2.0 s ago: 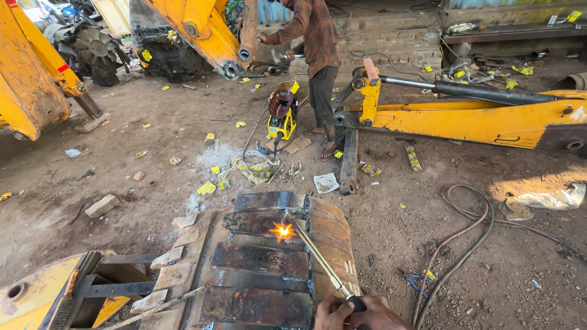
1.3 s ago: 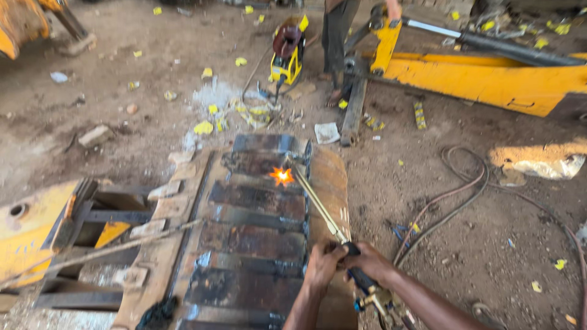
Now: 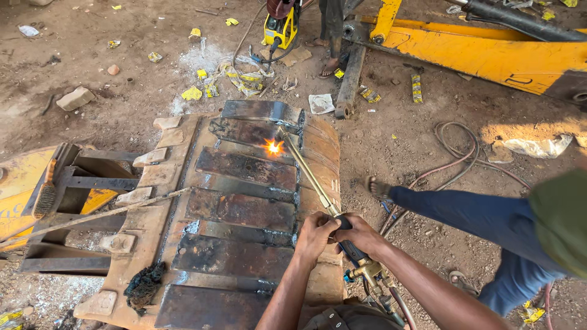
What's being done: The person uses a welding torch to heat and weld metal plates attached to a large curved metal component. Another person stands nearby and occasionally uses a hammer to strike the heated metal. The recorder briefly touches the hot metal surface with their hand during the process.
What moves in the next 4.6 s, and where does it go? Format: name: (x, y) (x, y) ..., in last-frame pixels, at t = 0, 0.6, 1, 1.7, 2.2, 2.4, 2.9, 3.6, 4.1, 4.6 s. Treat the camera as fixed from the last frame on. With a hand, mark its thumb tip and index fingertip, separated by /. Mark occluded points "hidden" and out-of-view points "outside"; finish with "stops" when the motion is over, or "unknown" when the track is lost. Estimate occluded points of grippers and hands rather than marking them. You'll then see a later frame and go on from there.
brass gas torch with black handle: (336, 215) (324, 212) (325, 215) (327, 218) (323, 207) (325, 201) (327, 192) (335, 188) (339, 195) (338, 194)
left hand: (336, 221)/(334, 223) (330, 223)/(328, 226) (333, 225)/(331, 228) (334, 225)/(332, 228) (332, 213)/(329, 218) (333, 209)/(330, 214) (337, 199)/(334, 204) (348, 200)/(341, 203) (351, 207)/(345, 212) (348, 205)/(343, 210)
right hand: (335, 238)/(333, 227) (329, 241)/(327, 227) (333, 240)/(335, 216) (335, 243)/(339, 215) (330, 232)/(334, 206) (328, 227)/(334, 202) (331, 214)/(335, 196) (339, 208)/(336, 205) (348, 220)/(342, 215) (342, 217)/(337, 214)

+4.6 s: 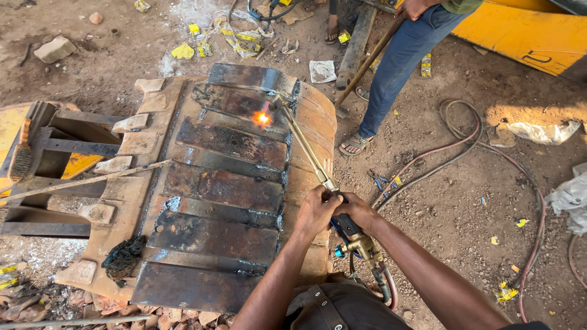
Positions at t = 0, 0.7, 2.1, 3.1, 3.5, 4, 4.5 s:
brass gas torch with black handle: (328, 185) (326, 169) (323, 180) (324, 176) (326, 184) (329, 192) (327, 183)
left hand: (338, 198)/(333, 203) (339, 185)/(331, 187) (334, 196)/(327, 198) (336, 194)/(329, 196) (335, 202)/(329, 204) (338, 208)/(332, 208) (337, 201)/(330, 202)
right hand: (331, 210)/(327, 205) (332, 190)/(327, 188) (326, 203)/(320, 198) (327, 196)/(324, 194) (330, 209)/(327, 203) (332, 221)/(330, 208) (330, 210)/(325, 202)

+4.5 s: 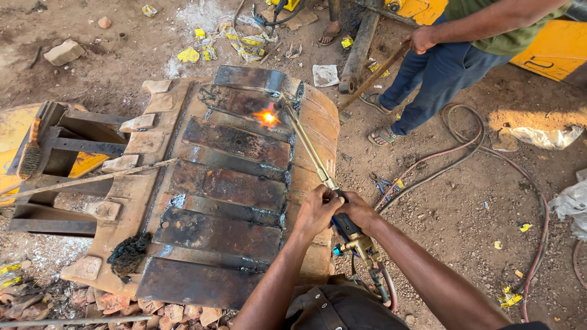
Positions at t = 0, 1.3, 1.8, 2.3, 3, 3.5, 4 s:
brass gas torch with black handle: (329, 184) (328, 174) (328, 185) (330, 191) (335, 166) (337, 172) (330, 194)
left hand: (340, 202)/(332, 202) (339, 189)/(329, 188) (338, 201)/(331, 201) (339, 206)/(332, 205) (350, 184)/(340, 182) (352, 190)/(343, 189) (344, 221)/(333, 215)
right hand: (333, 210)/(328, 203) (328, 193)/(326, 192) (332, 209)/(329, 204) (332, 217)/(327, 212) (336, 181)/(333, 185) (343, 190)/(339, 189) (336, 210)/(332, 211)

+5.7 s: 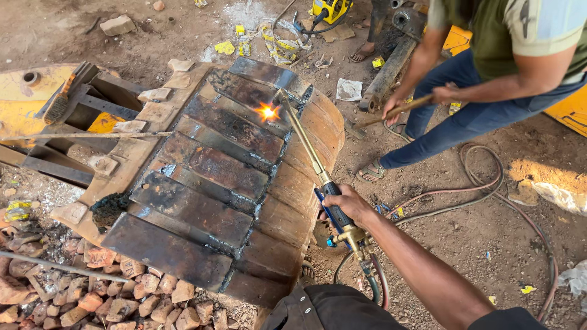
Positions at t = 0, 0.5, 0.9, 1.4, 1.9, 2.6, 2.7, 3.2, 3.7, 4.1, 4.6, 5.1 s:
brass gas torch with black handle: (327, 180) (326, 165) (324, 175) (285, 249) outside outside outside outside outside outside outside outside
right hand: (325, 202)/(326, 196) (323, 184)/(321, 179) (325, 196)/(320, 184) (291, 289)/(290, 265) outside outside outside outside outside outside outside outside

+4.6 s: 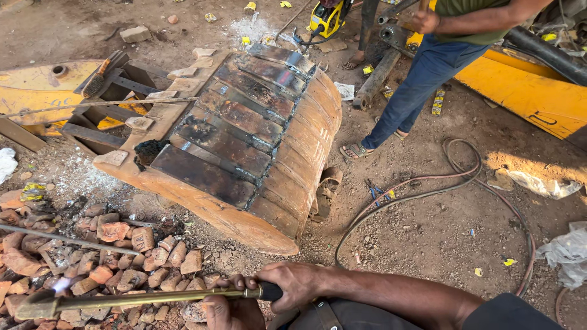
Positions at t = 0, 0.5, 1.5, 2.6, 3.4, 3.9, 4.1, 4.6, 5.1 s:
brass gas torch with black handle: (223, 293) (225, 292) (221, 289) (216, 290) (209, 284) (259, 235) (278, 200) (330, 150) (310, 159)
left hand: (207, 302)/(226, 285) (207, 298)/(225, 285) (204, 296)/(224, 281) (201, 294)/(219, 282) (200, 286)/(219, 276) (240, 229)/(255, 226) (274, 190)/(283, 190) (336, 156)/(332, 153) (314, 170)/(315, 166)
right hand: (275, 312)/(265, 288) (273, 312)/(262, 286) (269, 311)/(260, 283) (264, 312)/(257, 285) (343, 170)/(375, 133) (287, 275)/(279, 240) (297, 237)/(291, 218) (329, 180)/(328, 176) (311, 173)/(310, 177)

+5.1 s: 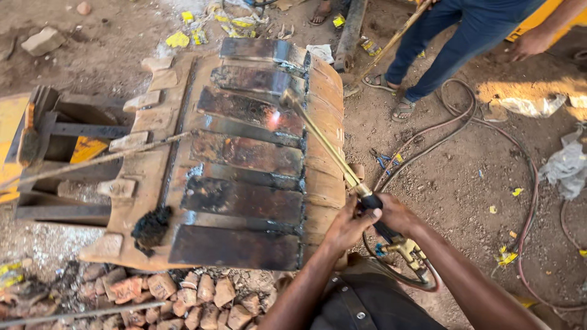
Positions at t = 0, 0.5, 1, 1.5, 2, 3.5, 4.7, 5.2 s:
brass gas torch with black handle: (361, 191) (361, 190) (361, 175) (361, 179) (365, 191) (362, 181) (363, 176) (342, 165)
left hand: (381, 213)/(369, 197) (382, 209)/(373, 203) (386, 201)/(369, 187) (386, 204)/(368, 194) (391, 211)/(376, 212) (385, 199)/(370, 192) (383, 196)/(370, 194) unknown
right hand: (366, 206)/(362, 208) (365, 207)/(361, 209) (363, 196)/(358, 191) (364, 200)/(359, 196) (369, 205)/(362, 210) (363, 197)/(357, 196) (365, 190)/(357, 191) (359, 185)/(352, 182)

